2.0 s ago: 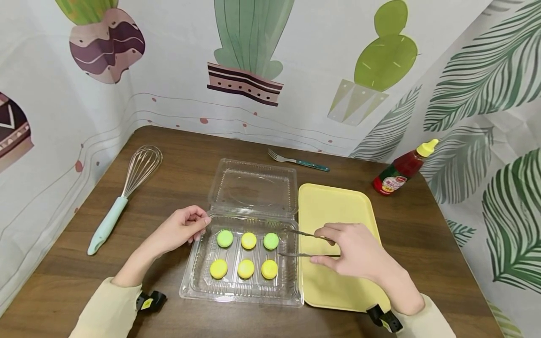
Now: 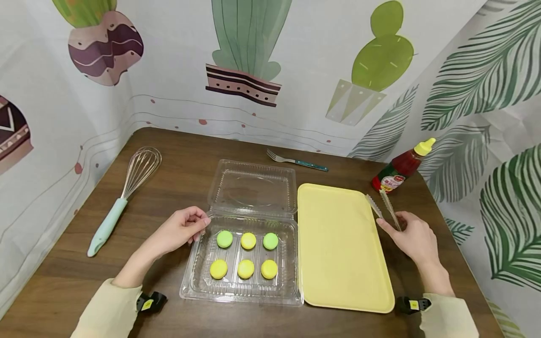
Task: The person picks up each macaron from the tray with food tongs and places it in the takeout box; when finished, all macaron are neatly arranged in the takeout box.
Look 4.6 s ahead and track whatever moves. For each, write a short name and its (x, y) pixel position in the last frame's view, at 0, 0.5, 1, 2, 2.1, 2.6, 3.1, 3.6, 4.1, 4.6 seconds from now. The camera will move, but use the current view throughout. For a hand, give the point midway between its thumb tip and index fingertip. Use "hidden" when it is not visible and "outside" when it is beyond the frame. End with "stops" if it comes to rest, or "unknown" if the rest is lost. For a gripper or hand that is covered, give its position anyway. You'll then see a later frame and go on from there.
metal food tongs: (391, 220) (397, 228) (399, 234) stops
left hand: (209, 225) (209, 225) (209, 225) (210, 224) (209, 224) (208, 224) (204, 217) (200, 198) (207, 175) (216, 169)
right hand: (389, 219) (395, 226) (396, 230) (395, 231) (395, 231) (401, 226) (397, 212) (359, 197) (325, 183) (302, 173)

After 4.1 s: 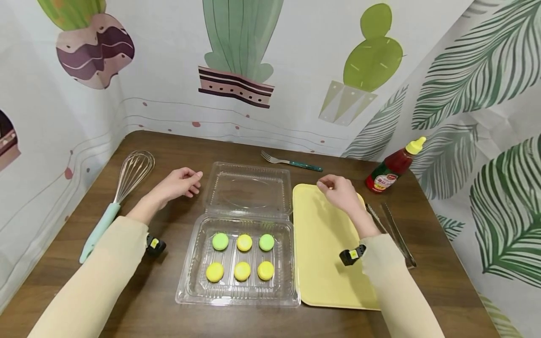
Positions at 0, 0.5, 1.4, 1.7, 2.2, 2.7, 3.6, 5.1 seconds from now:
clear plastic takeout box: (243, 239) (243, 239) (243, 238) (244, 237) (245, 231) (245, 223) (245, 220) (248, 239)
left hand: (201, 177) (210, 171) (214, 169) (214, 165) (213, 156) (212, 146) (206, 129) (191, 257)
right hand: (320, 184) (297, 174) (289, 172) (291, 169) (293, 160) (296, 150) (309, 146) (308, 265)

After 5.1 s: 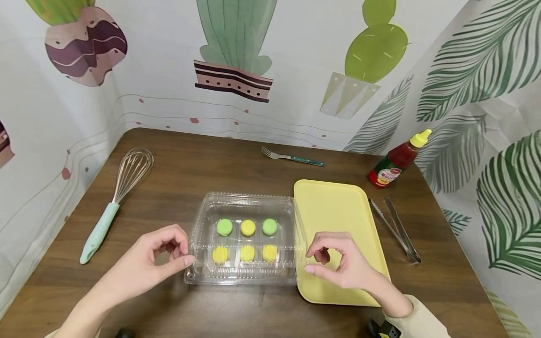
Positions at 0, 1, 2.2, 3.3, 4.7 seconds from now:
left hand: (189, 259) (192, 273) (191, 272) (194, 281) (194, 277)
right hand: (309, 265) (300, 278) (304, 274) (302, 278) (299, 278)

